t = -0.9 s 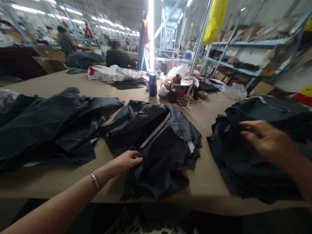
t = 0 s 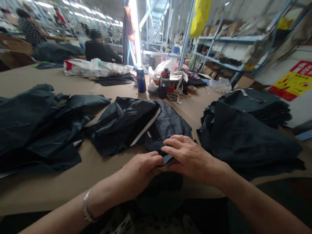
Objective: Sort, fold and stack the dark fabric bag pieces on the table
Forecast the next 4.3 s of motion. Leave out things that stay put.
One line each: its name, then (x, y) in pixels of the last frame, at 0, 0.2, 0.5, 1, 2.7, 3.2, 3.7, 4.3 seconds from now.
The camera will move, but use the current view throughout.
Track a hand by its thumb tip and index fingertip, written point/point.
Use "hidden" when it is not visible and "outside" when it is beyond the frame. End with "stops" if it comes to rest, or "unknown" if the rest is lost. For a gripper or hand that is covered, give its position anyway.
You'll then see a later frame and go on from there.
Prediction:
dark fabric bag piece: (163, 156) (157, 154) (157, 133) (158, 147) (165, 173) (166, 153) (251, 142) (251, 142)
dark fabric bag piece: (129, 122) (129, 122) (129, 122) (129, 122) (129, 122) (129, 122) (129, 120) (139, 127)
left hand: (159, 168)/(160, 172) (160, 151)/(165, 152) (166, 148)/(162, 142) (164, 163)/(164, 157) (160, 135)/(154, 137) unknown
right hand: (167, 170)/(165, 160) (177, 147)/(177, 150) (178, 140)/(180, 143) (164, 164)/(169, 163) (177, 143)/(178, 147) (194, 132)/(188, 132) (272, 119)/(274, 114) (150, 134)/(147, 136)

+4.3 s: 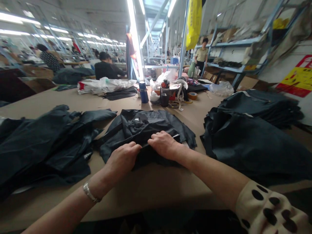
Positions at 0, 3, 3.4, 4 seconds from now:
dark fabric bag piece: (141, 138) hidden (245, 146) (245, 146)
dark fabric bag piece: hidden (139, 136) (138, 136) (148, 149)
left hand: (138, 150)/(139, 152) (126, 139)/(119, 134) (128, 147)/(129, 148) (141, 158)/(141, 155)

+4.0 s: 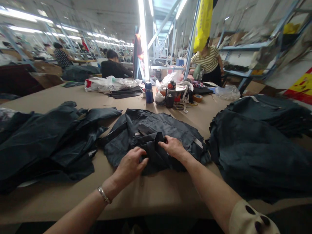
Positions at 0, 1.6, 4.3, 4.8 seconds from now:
dark fabric bag piece: (154, 150) (165, 155) (202, 146) (195, 144)
left hand: (146, 158)/(146, 156) (160, 148)/(160, 146) unknown
right hand: (160, 142)/(164, 138) (167, 165)/(166, 159) (219, 115)/(208, 124) (217, 122)/(219, 131)

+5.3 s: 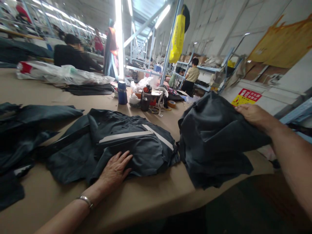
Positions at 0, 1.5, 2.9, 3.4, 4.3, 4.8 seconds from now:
dark fabric bag piece: (217, 133) (216, 150) (216, 150) (216, 150) hidden hidden
dark fabric bag piece: (132, 150) (123, 151) (153, 180) (143, 204) (214, 143) (203, 148)
left hand: (129, 168)/(132, 157) (138, 157)/(138, 156) (118, 164)/(121, 168) unknown
right hand: (234, 108)/(235, 114) (139, 172)/(149, 169) (164, 190)/(179, 183) (152, 150)/(151, 154) (221, 123)/(220, 118) (201, 139)/(200, 138)

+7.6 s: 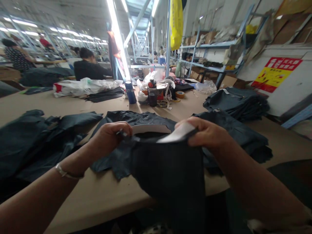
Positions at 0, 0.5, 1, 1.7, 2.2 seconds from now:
dark fabric bag piece: (168, 169) (141, 187) (223, 132) (218, 139) (218, 139)
dark fabric bag piece: hidden hidden (157, 139) (147, 141) (148, 162)
right hand: (168, 149)/(164, 153) (166, 143)/(163, 153) (238, 118)/(236, 114) (151, 156)/(150, 143) (148, 172)/(144, 173)

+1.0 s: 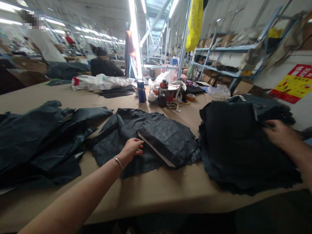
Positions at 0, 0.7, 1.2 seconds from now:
dark fabric bag piece: (239, 143) (240, 153) (240, 153)
dark fabric bag piece: (166, 142) (156, 144) (157, 167)
left hand: (145, 141)/(143, 142) (160, 148)/(158, 149) (158, 167)/(152, 173)
right hand: (260, 130)/(257, 125) (160, 161)/(160, 146) (156, 178)/(151, 178)

